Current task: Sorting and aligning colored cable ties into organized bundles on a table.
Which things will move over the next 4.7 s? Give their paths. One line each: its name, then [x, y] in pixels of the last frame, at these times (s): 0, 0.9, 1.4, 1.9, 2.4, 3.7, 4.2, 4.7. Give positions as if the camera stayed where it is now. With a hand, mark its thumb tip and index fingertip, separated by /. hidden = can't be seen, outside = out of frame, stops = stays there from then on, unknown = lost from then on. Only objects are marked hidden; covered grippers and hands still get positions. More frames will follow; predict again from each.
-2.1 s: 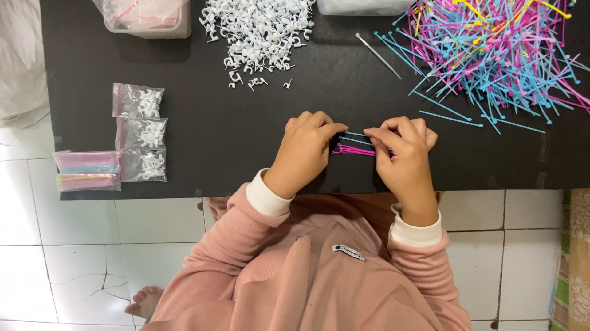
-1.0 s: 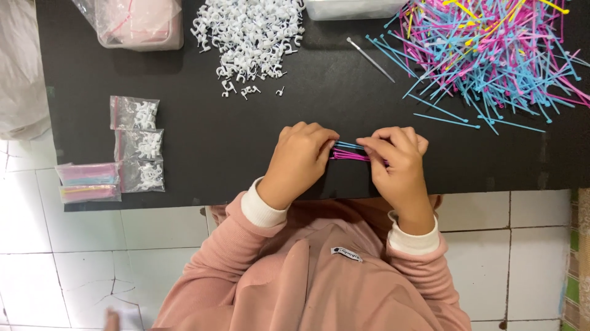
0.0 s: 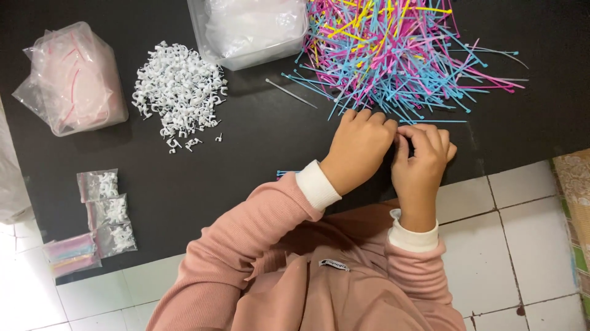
blue cable tie: [397, 131] [334, 163] [289, 168] [288, 171] [291, 175] [293, 171] stops
blue cable tie: [364, 124] [364, 124] [364, 124] [364, 124] [364, 124] [400, 120] [395, 135] [319, 155]
left hand: [380, 136]/[389, 128] [320, 161]/[325, 155] [273, 170]/[276, 166] [266, 174]/[274, 168] [265, 179]/[275, 176] [396, 119]/[391, 123] [386, 130]/[391, 123] [295, 154]/[298, 148]
right hand: [399, 134]/[398, 133] [342, 162]/[343, 161] [302, 166]/[302, 168] [302, 169]/[298, 170] [305, 175]/[297, 177] [404, 129]/[400, 124] [379, 140]/[383, 141] [316, 161]/[319, 158]

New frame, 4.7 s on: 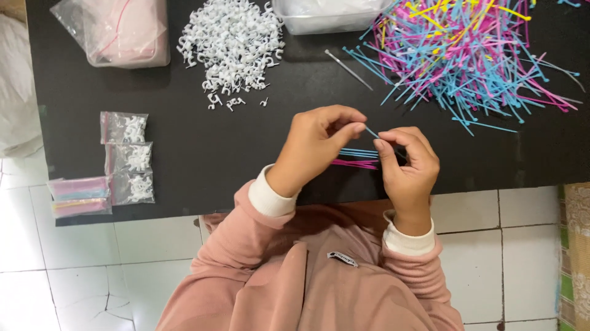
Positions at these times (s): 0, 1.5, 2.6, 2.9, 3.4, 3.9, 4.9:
blue cable tie: [372, 133] [333, 147] [347, 151] stops
blue cable tie: hidden hidden [358, 50] [357, 48] [355, 43] [353, 96] [333, 132]
left hand: [359, 124]/[362, 118] [313, 140]/[316, 136] [342, 47]/[346, 39] [348, 47]/[348, 45] [342, 42]/[343, 38] [345, 99]/[348, 93] [313, 133]/[316, 132]
right hand: [377, 136]/[380, 134] [340, 140]/[335, 143] [368, 50]/[364, 47] [362, 53]/[364, 49] [370, 35]/[365, 47] [357, 100]/[354, 99] [341, 130]/[338, 131]

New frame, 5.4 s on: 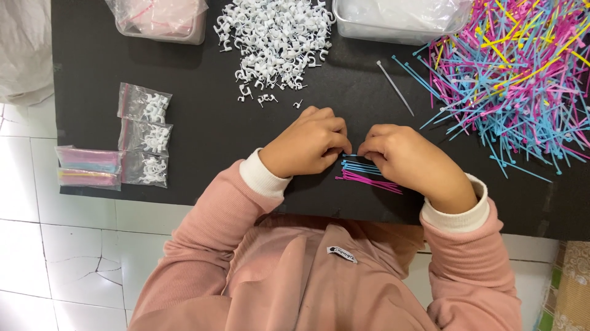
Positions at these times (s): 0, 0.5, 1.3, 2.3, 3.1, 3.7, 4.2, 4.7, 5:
blue cable tie: [358, 155] [362, 160] [372, 157] stops
yellow cable tie: hidden hidden hidden [501, 52] [506, 58] [495, 62] [507, 62] [521, 59] [509, 61]
left hand: [337, 153]/[343, 154] [337, 155]/[345, 157] [451, 79]/[494, 60] [483, 75]/[502, 35] [478, 60]/[490, 51] [473, 61]/[484, 50] [473, 68]/[494, 54] [483, 83]/[497, 64] [483, 77]/[496, 61]
right hand: [367, 153]/[362, 157] [372, 157]/[364, 161] [519, 48]/[520, 40] [510, 45]/[506, 44] [537, 41]/[534, 40] [526, 50]/[536, 31] [538, 60]/[552, 34] [553, 47]/[551, 45] [526, 62]/[531, 55]

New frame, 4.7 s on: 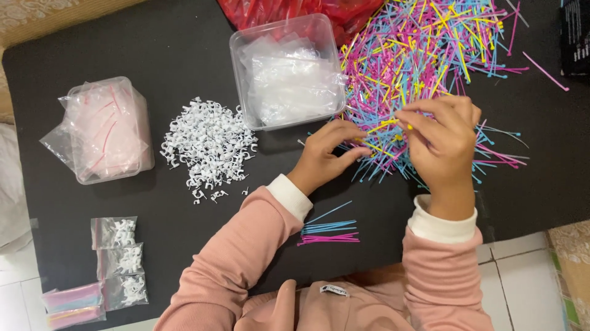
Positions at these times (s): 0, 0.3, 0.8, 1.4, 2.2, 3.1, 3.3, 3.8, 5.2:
yellow cable tie: [383, 127] [379, 127] [375, 127] [380, 129] [380, 134] [314, 207] [317, 208] [316, 211] [323, 217]
yellow cable tie: hidden hidden hidden hidden [351, 158] [351, 158] [351, 158] [351, 158] [354, 144]
left hand: [368, 147]/[369, 133] [366, 143]/[368, 131] [364, 141]/[367, 135] [355, 143]/[364, 139] [334, 149]/[340, 140] [297, 211]/[298, 207] [296, 210]/[299, 206] [301, 226]/[299, 221] [333, 152]/[338, 148]
right hand: [398, 115]/[395, 116] [393, 123]/[392, 119] [382, 123]/[383, 120] [397, 121]/[396, 129] [383, 131]/[378, 126] [319, 210]/[317, 208] [320, 212]/[317, 212] [318, 213]/[316, 213] [354, 156]/[358, 155]

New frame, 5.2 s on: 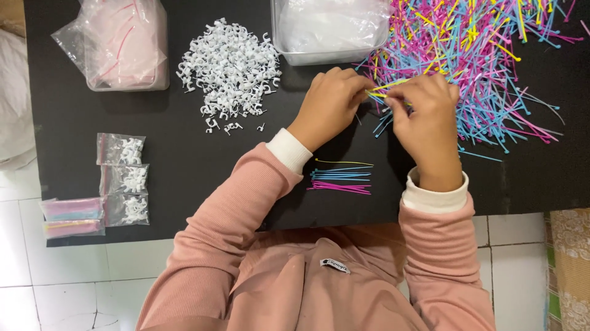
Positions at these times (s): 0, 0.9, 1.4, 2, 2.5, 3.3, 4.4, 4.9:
yellow cable tie: [387, 86] [351, 133] [329, 157] [325, 160] [336, 165] stops
yellow cable tie: [383, 97] [383, 97] [383, 97] [383, 97] [383, 97] [376, 114] [329, 157] [326, 159]
left hand: [363, 93]/[369, 89] [336, 132]/[340, 126] [311, 155]/[317, 151] [303, 162]/[313, 160] [315, 157]/[322, 159] [363, 109]/[366, 107] [309, 159]/[311, 157] [300, 160]/[309, 157]
right hand: [384, 100]/[389, 98] [357, 141]/[362, 137] [343, 160]/[341, 160] [335, 164]/[333, 164] [370, 141]/[372, 139] [384, 125]/[389, 127] [344, 152]/[343, 154] [351, 154]/[336, 158]

